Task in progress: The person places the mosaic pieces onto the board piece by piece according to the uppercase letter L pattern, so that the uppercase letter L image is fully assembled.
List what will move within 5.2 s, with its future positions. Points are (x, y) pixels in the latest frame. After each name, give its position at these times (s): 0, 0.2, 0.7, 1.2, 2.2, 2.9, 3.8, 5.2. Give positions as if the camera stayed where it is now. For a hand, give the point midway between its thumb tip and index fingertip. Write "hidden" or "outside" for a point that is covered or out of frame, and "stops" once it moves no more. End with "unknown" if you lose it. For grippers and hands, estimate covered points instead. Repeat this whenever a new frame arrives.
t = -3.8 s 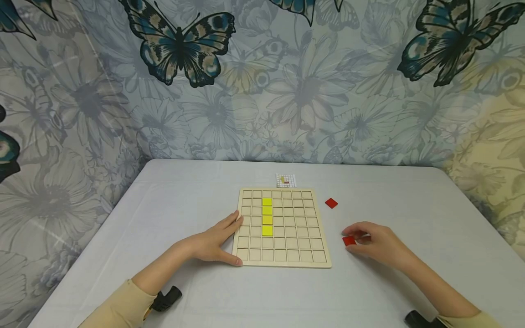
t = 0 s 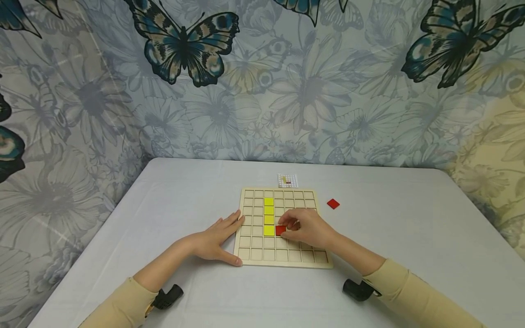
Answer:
red square mosaic tile: (333, 203) (333, 203) (333, 203) (333, 203) (333, 203) (334, 203) (333, 203) (306, 216)
right hand: (288, 232) (288, 233) (292, 230) (311, 218) (341, 203) (343, 203) (344, 204) (316, 219)

